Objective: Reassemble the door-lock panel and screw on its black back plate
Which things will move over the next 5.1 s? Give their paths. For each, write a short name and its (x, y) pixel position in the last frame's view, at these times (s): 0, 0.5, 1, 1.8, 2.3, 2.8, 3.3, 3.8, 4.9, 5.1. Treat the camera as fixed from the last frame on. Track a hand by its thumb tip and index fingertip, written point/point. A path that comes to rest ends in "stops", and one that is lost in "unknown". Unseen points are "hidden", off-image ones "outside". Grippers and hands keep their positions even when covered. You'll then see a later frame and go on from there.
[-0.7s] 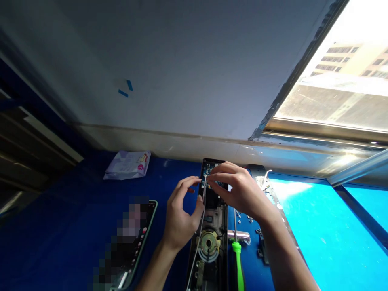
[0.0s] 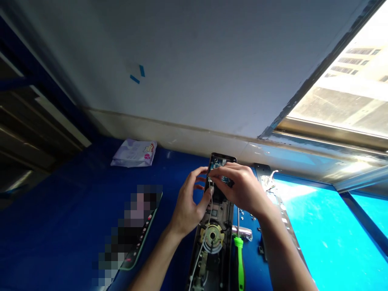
long white cable: (203, 241) (202, 246) (201, 251) (203, 246) (205, 247) (195, 240) (194, 250) (195, 264) (200, 268) (200, 259)
left hand: (211, 187)/(208, 171) (214, 187)/(206, 168) (215, 188)/(203, 166) (208, 189)/(199, 170) (204, 187)/(199, 169) (203, 186)/(200, 169) (210, 205)/(209, 173) (210, 229)/(200, 193) outside/(195, 248) outside/(195, 252)
right hand: (213, 177)/(206, 178) (214, 180)/(207, 185) (216, 183)/(208, 188) (215, 182)/(210, 185) (219, 191)/(212, 193) (209, 203)/(204, 199) (213, 202)/(205, 194) (213, 224)/(205, 220) (227, 288)/(217, 280) outside

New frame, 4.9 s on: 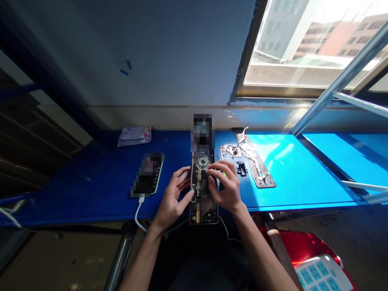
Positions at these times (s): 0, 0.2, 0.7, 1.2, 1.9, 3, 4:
left hand: (195, 188)/(189, 168) (195, 191)/(190, 170) (195, 191)/(191, 170) (194, 190)/(190, 169) (205, 199)/(200, 174) (206, 195)/(201, 174) (200, 189)/(199, 172)
right hand: (212, 179)/(204, 174) (207, 187)/(199, 179) (207, 188)/(201, 182) (209, 181)/(204, 177) (210, 175)/(207, 175) (213, 173)/(209, 172) (226, 172)/(223, 170)

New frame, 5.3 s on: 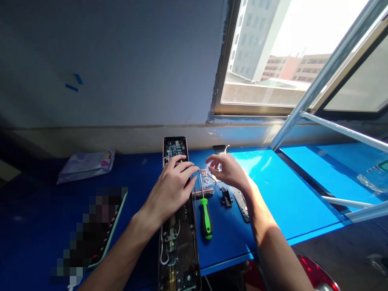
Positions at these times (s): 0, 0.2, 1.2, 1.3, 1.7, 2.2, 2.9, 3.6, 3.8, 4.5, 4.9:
thin black cable: (195, 206) (195, 206) (190, 179) (187, 173) (176, 164) (175, 169) (177, 172) (176, 174) (176, 175) (180, 177) (182, 178)
left hand: (194, 176)/(200, 170) (185, 167)/(190, 162) (177, 137)/(182, 135) (176, 136)/(181, 134) (174, 147)/(180, 143) (175, 151)/(182, 151) (177, 152)/(183, 149) stops
right hand: (211, 170)/(206, 167) (199, 178)/(201, 177) (197, 173)/(197, 160) (198, 169)/(197, 157) (188, 166)/(187, 160) (186, 166)/(186, 161) (185, 168)/(184, 162) (185, 168)/(185, 162) (184, 168)/(185, 162) (183, 167)/(188, 164) (183, 165)/(189, 166)

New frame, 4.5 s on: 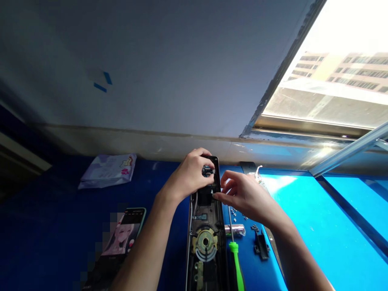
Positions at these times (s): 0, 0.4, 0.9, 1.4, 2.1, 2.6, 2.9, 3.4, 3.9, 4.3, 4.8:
thin black cable: (222, 228) (222, 229) (221, 228) (222, 232) (222, 237) (224, 243) (224, 243) (225, 255) (225, 249) stops
left hand: (211, 173)/(217, 171) (210, 173)/(217, 172) (210, 171)/(217, 170) (216, 177)/(223, 171) (214, 179)/(223, 169) (213, 224)/(217, 200) (210, 264)/(211, 233) outside/(220, 264) outside/(219, 265) (204, 278)/(204, 243) (210, 223)/(215, 208)
right hand: (215, 196)/(222, 193) (216, 194)/(223, 197) (217, 192)/(223, 199) (227, 207)/(235, 203) (225, 215)/(228, 213) (227, 256)/(234, 252) (228, 269)/(235, 263) outside outside outside (239, 194)/(238, 197)

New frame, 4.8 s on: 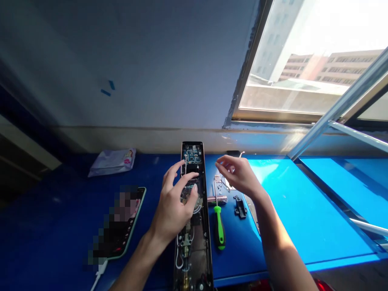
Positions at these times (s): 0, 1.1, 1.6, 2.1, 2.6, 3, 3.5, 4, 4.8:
small reddish square module: (217, 179) (217, 174) (215, 172) (197, 169) (192, 174) stops
black plastic bracket: (240, 208) (240, 208) (240, 208) (240, 208) (240, 208) (240, 208) (240, 208) (240, 198) (191, 177)
left hand: (193, 185)/(197, 175) (206, 168)/(212, 167) (208, 170)/(214, 167) (187, 175)/(190, 159) (186, 178)/(190, 162) (187, 176)/(192, 160) (235, 195)/(240, 194) (216, 171)/(224, 166) (177, 167)/(181, 158)
right hand: (217, 166)/(216, 169) (220, 176)/(215, 168) (219, 173)/(213, 169) (197, 170)/(198, 169) (192, 172)/(193, 172) (199, 170)/(198, 169) (237, 190)/(240, 190) (236, 189)/(245, 190) (187, 174)/(194, 174)

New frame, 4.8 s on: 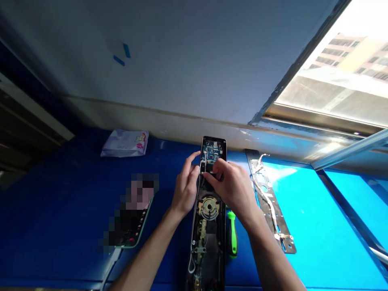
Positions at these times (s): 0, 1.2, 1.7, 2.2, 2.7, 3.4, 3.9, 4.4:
short grey ribbon cable: hidden hidden (242, 182) (236, 158) (209, 159) (213, 161) (212, 161) (210, 163)
left hand: (197, 164)/(199, 153) (247, 178)/(251, 176) (250, 176)/(253, 174) (211, 134)/(215, 128) (206, 152)/(215, 150) (210, 151)/(215, 153) stops
right hand: (206, 174)/(213, 175) (253, 170)/(253, 170) (241, 175)/(240, 173) (238, 148)/(235, 148) (217, 152)/(219, 153) (219, 154)/(215, 154) (219, 155)/(218, 156) (221, 156)/(219, 157)

